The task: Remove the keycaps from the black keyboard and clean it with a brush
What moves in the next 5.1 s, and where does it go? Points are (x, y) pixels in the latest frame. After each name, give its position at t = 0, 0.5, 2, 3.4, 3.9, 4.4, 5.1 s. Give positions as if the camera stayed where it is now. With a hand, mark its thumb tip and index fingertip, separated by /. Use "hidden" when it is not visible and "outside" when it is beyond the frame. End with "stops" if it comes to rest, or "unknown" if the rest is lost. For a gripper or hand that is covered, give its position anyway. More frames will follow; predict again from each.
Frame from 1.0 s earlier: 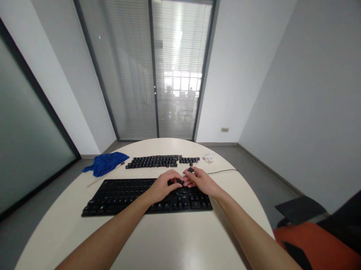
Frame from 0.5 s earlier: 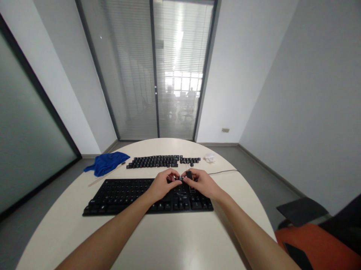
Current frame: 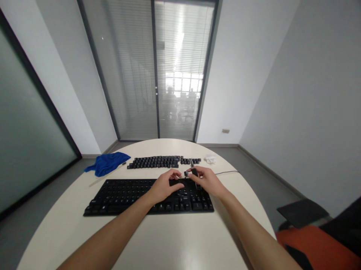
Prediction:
wire keycap puller: (195, 172) (203, 164) (200, 164) (205, 183) (205, 180) (195, 175) (194, 173)
small black keycap: (186, 174) (197, 166) stops
small black keycap: hidden hidden hidden hidden (203, 199) (183, 181) (182, 178)
left hand: (183, 185)/(181, 177) (185, 197)/(187, 183) (186, 196)/(188, 184) (188, 202)/(192, 191) (187, 203)/(191, 192) (184, 188)/(186, 180) (182, 180)/(182, 177)
right hand: (189, 174)/(187, 173) (200, 167)/(201, 167) (198, 166)/(197, 165) (201, 191)/(199, 191) (199, 188)/(204, 193) (185, 179)/(184, 180) (186, 175)/(183, 175)

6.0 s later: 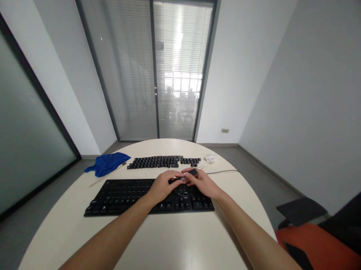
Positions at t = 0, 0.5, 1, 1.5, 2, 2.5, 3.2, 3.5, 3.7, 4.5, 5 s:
wire keycap puller: (193, 173) (192, 173) (192, 172) (195, 171) (190, 176) (209, 164) (206, 162) (203, 162) (203, 162) (206, 159) (207, 172)
small black keycap: (182, 179) (182, 179) (181, 177) (180, 177) (181, 180) (201, 165) stops
left hand: (182, 181)/(185, 177) (182, 180)/(184, 178) (181, 178)/(183, 177) (180, 179)/(180, 175) (183, 183)/(178, 181) (186, 193)/(186, 180) (186, 199)/(189, 185) (186, 199)/(189, 185) (186, 199)/(189, 184) (188, 206)/(193, 187) (188, 214)/(194, 189)
right hand: (186, 173)/(181, 172) (184, 173)/(183, 175) (184, 173)/(184, 176) (187, 171)/(186, 173) (182, 182)/(179, 182) (200, 164)/(200, 165) (202, 165)/(204, 165) (200, 164)/(203, 164) (200, 164)/(202, 165) (201, 161)/(202, 163) (205, 170)/(204, 172)

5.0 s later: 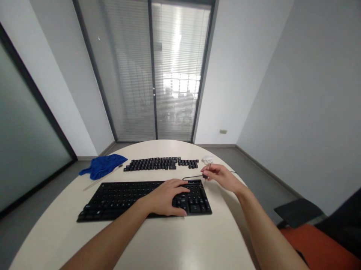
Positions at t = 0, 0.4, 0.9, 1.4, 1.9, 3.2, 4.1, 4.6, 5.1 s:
wire keycap puller: (205, 175) (204, 177) (202, 181) (204, 181) (206, 176) (191, 175) stops
long black keycap: hidden hidden (203, 197) (203, 197) (202, 195) (180, 182) (178, 181) (178, 180) (178, 177)
left hand: (185, 218)/(191, 193) (184, 217)/(190, 192) (184, 217)/(190, 192) (184, 216)/(190, 192) (184, 217)/(190, 193) (179, 186)/(181, 182) (179, 187)/(179, 179) (177, 184)/(175, 183) (177, 180)/(176, 177)
right hand: (203, 173)/(202, 175) (202, 174)/(201, 178) (200, 181)/(200, 184) (201, 189)/(203, 194) (202, 181)/(201, 187) (183, 177)/(182, 175) (183, 175)/(181, 177) stops

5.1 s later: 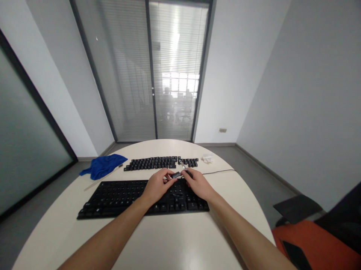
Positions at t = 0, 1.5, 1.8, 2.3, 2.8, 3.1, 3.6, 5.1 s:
black keyboard: (144, 197) (144, 197) (144, 197) (144, 197) (144, 197) (144, 197) (144, 197) (174, 197)
wire keycap puller: (188, 173) (206, 162) (205, 162) (205, 162) (207, 163) (206, 163) (206, 163) (201, 176)
long black keycap: (177, 175) (200, 165) (200, 165) (200, 164) (199, 163) (199, 163) (199, 163) (197, 163)
left hand: (175, 179)/(174, 175) (178, 192)/(181, 186) (179, 192)/(182, 186) (179, 191)/(183, 186) (180, 192)/(182, 188) (179, 192)/(182, 187) (180, 192)/(182, 188) (156, 184)/(156, 179)
right hand: (183, 171)/(180, 176) (203, 163)/(203, 164) (202, 162)/(203, 163) (202, 160)/(203, 162) (202, 164)/(204, 166) (201, 163)/(203, 165) (202, 162)/(203, 164) (205, 186)/(196, 181)

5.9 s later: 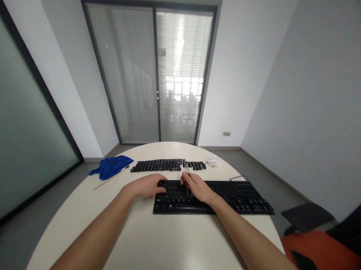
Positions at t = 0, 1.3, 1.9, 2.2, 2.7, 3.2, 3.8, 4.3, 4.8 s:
wire keycap puller: (187, 181) (174, 191) (178, 182) (180, 180) stops
small black keycap: (160, 207) (163, 196) (169, 193) (170, 191) (170, 190) (144, 170) (136, 175) stops
left hand: (165, 190)/(169, 183) (161, 189)/(166, 189) (169, 197)/(170, 193) (170, 193)/(172, 188) (171, 194)/(175, 192) (147, 171)/(147, 167) (136, 176)/(138, 173) (136, 175)/(137, 172) (136, 174)/(136, 169)
right hand: (183, 172)/(182, 185) (168, 196)/(166, 196) (172, 184)/(170, 190) (175, 180)/(172, 183) (175, 180)/(172, 182) (175, 180)/(173, 182) (174, 182)/(173, 182) (173, 181)/(174, 185) (175, 180)/(174, 186)

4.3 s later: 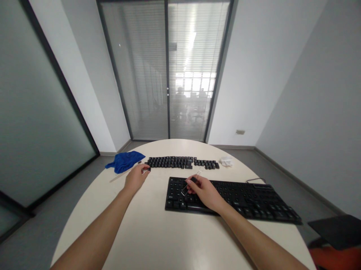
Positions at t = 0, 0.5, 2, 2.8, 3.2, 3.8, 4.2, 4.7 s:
wire keycap puller: (193, 180) (194, 180) (190, 185) (188, 184) (186, 187) (184, 187) (183, 187) (179, 187)
left hand: (148, 171)/(149, 168) (148, 170)/(148, 165) (167, 201)/(173, 186) (167, 199)/(172, 187) (166, 198)/(172, 187) (165, 206)/(174, 186) stops
right hand: (187, 180)/(186, 183) (188, 178)/(186, 184) (186, 189)/(183, 187) (185, 186)/(186, 183) (183, 190)/(183, 185) (182, 190)/(184, 186) (179, 192)/(181, 188) (175, 192)/(175, 186)

